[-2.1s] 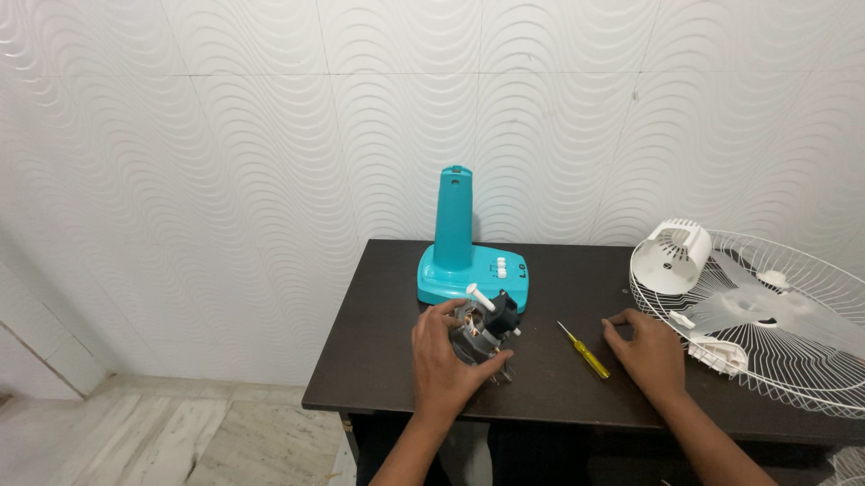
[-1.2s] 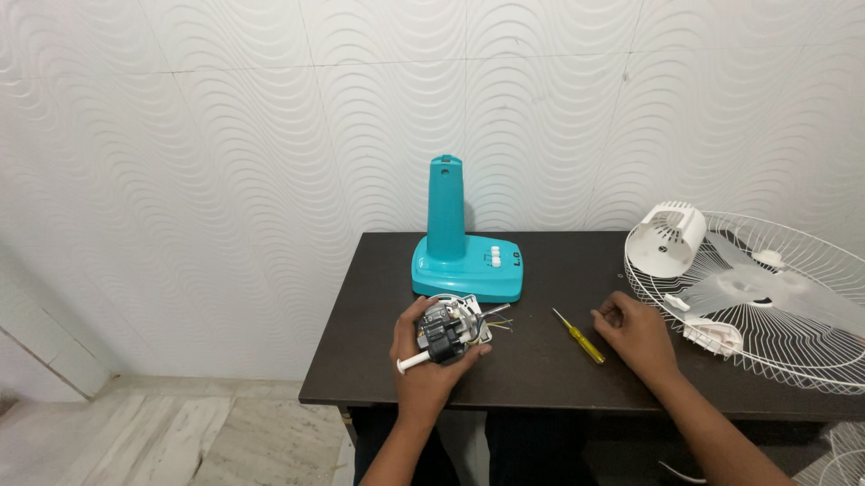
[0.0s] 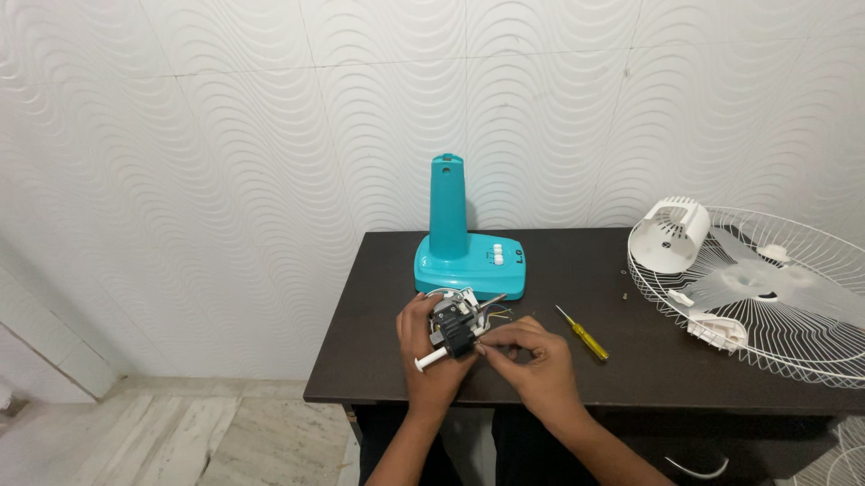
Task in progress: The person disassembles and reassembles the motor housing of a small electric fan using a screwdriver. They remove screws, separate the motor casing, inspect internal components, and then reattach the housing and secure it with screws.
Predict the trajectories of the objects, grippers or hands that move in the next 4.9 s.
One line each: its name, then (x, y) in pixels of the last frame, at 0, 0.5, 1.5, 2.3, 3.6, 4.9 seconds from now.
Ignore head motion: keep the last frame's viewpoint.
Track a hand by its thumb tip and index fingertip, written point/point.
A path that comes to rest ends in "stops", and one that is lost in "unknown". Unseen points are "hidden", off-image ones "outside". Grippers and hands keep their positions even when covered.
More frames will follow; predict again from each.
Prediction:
fan motor assembly: (457, 321) (458, 321) (449, 317) (441, 316) (478, 318) (477, 335)
yellow screwdriver: (582, 333) (582, 333) (580, 329) (496, 338) (533, 339) (554, 334)
left hand: (486, 343)/(445, 299) (485, 339)/(444, 298) (490, 333)/(427, 294) (479, 327)/(421, 292) (492, 349)/(471, 290) (481, 362)/(482, 313)
right hand: (483, 352)/(479, 342) (479, 360)/(478, 348) (584, 344)/(594, 329) (529, 361)/(494, 331) (540, 355)/(542, 335) (565, 344)/(565, 322)

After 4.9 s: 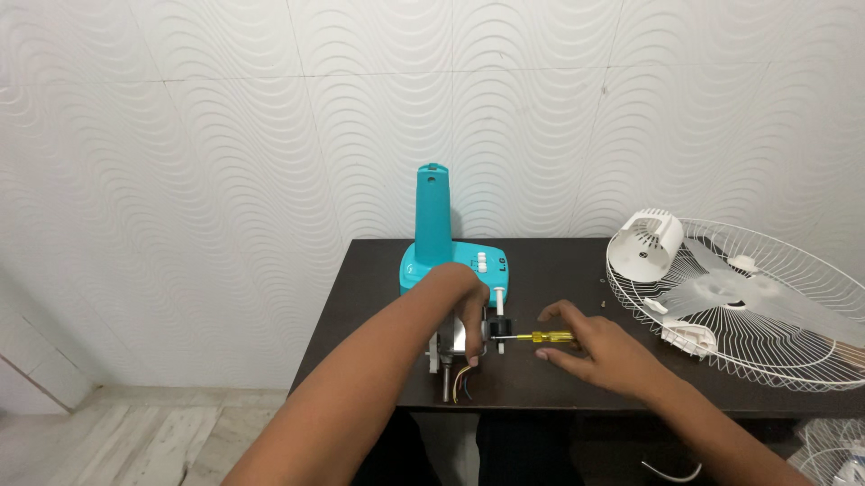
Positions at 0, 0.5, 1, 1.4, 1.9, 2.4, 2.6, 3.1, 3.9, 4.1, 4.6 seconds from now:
yellow screwdriver: (537, 336) (532, 354) (529, 355) (528, 361) (526, 361) (521, 360) (519, 352) (515, 352) (517, 349) (513, 344) (505, 349)
left hand: (465, 364)/(467, 317) (458, 367)/(460, 346) (459, 366)/(456, 346) (459, 366)/(459, 352) (457, 366)/(457, 339) (463, 358)/(485, 324) (482, 322)/(487, 315) (484, 308)/(473, 314) stops
right hand: (547, 346)/(547, 325) (539, 369)/(543, 347) (535, 364)/(539, 355) (528, 367)/(533, 361) (525, 370)/(527, 358) (520, 370)/(524, 355) (523, 360)/(525, 349) (516, 362)/(531, 358) (516, 358)/(526, 345) (514, 346)/(528, 346) (497, 355)/(514, 361)

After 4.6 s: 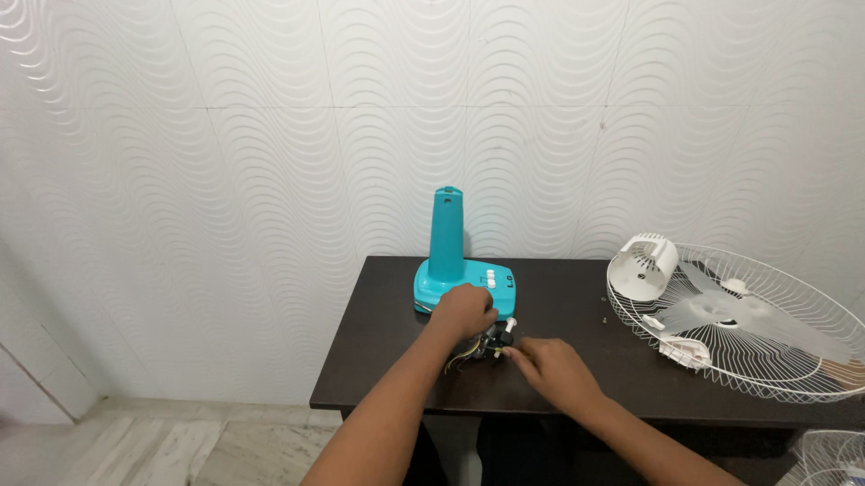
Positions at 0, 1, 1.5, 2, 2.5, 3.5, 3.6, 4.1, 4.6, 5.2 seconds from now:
left hand: (493, 313)/(483, 315) (493, 312)/(483, 314) (494, 313)/(484, 316) (493, 313)/(483, 315) (495, 313)/(484, 313) (497, 313)/(482, 317) (499, 312)/(484, 316) (465, 373)/(484, 322) (486, 362)/(497, 309) (487, 371)/(502, 315)
right hand: (506, 356)/(522, 363) (527, 354)/(530, 359) (524, 354)/(538, 360) (522, 357)/(530, 354) (520, 362)/(528, 351) (528, 351)/(520, 365) (528, 351)/(522, 360) (523, 357)/(522, 350) (527, 349)/(522, 332) (528, 365)/(520, 344)

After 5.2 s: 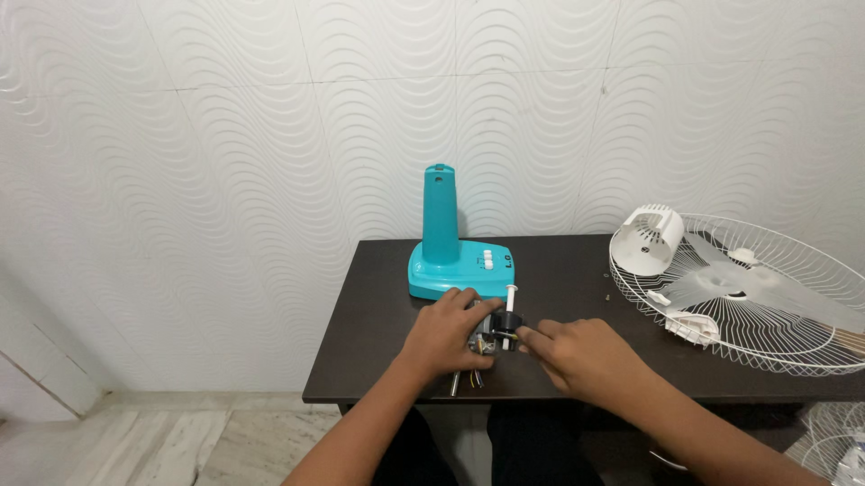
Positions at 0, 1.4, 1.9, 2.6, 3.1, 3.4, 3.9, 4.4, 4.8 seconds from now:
fan motor assembly: (484, 333) (483, 328) (475, 327) (452, 320) (441, 315) (441, 314) (440, 314) (428, 317) (404, 319)
yellow screwdriver: (522, 337) (522, 334) (530, 321) (561, 322) (565, 313) stops
left hand: (486, 361)/(499, 302) (485, 359)/(492, 301) (482, 351)/(481, 297) (454, 315)/(442, 299) (435, 309)/(423, 297) (436, 307)/(426, 294) (433, 308)/(420, 296) (404, 303)/(421, 299) (366, 316)/(395, 299)
right hand: (529, 354)/(519, 332) (520, 342)/(522, 332) (533, 332)/(528, 316) (560, 330)/(559, 315) (564, 320)/(568, 300) (566, 320)/(571, 301) (566, 320)/(571, 302) (569, 316)/(574, 294) (560, 319)/(561, 299)

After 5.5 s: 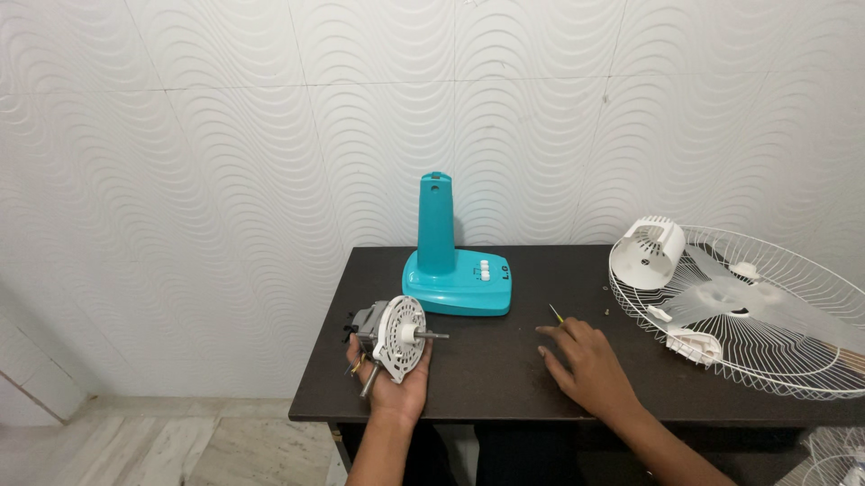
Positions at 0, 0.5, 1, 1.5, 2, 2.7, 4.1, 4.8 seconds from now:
fan motor assembly: (391, 332) (414, 331) (476, 313) (478, 342) (448, 342) (440, 346) (455, 347) (455, 350)
left hand: (350, 336)/(385, 308) (372, 339)/(413, 307) (439, 329)/(486, 312) (451, 392)/(444, 303) (464, 383)/(446, 316) (458, 361)/(436, 317) stops
right hand: (543, 353)/(541, 330) (450, 364)/(474, 308) (471, 322)/(493, 287) (479, 391)/(483, 279) (499, 386)/(490, 286) (599, 327)/(600, 319) (604, 323)/(597, 310) (592, 333)/(590, 324)

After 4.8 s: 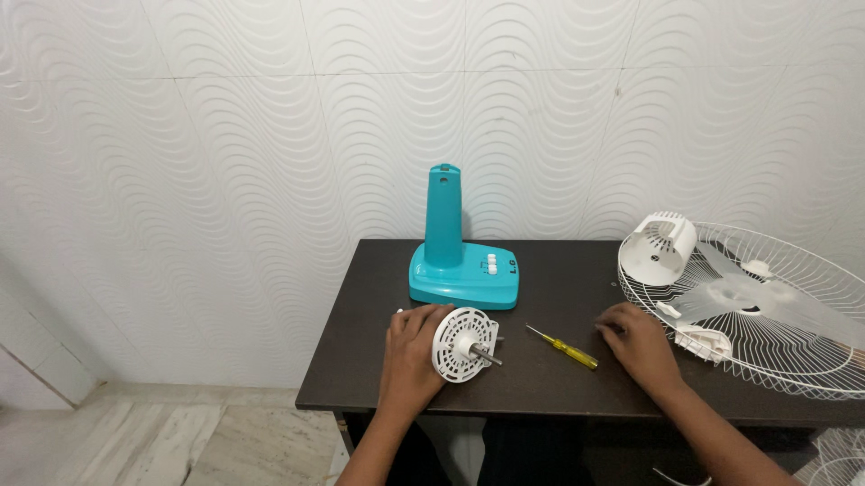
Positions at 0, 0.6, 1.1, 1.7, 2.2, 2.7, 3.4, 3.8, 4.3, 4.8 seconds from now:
small metal screw: hidden (498, 320) (477, 332) (476, 331) (474, 326) (474, 326) hidden hidden (474, 325) hidden
right hand: (601, 330)/(599, 322) (504, 325)/(499, 317) (481, 334)/(480, 326) (479, 332)/(485, 326) (482, 335)/(478, 326) (477, 332)/(478, 325) (489, 342)/(477, 328) (480, 340)/(477, 326) (478, 330)/(485, 316) (566, 349)/(574, 343)

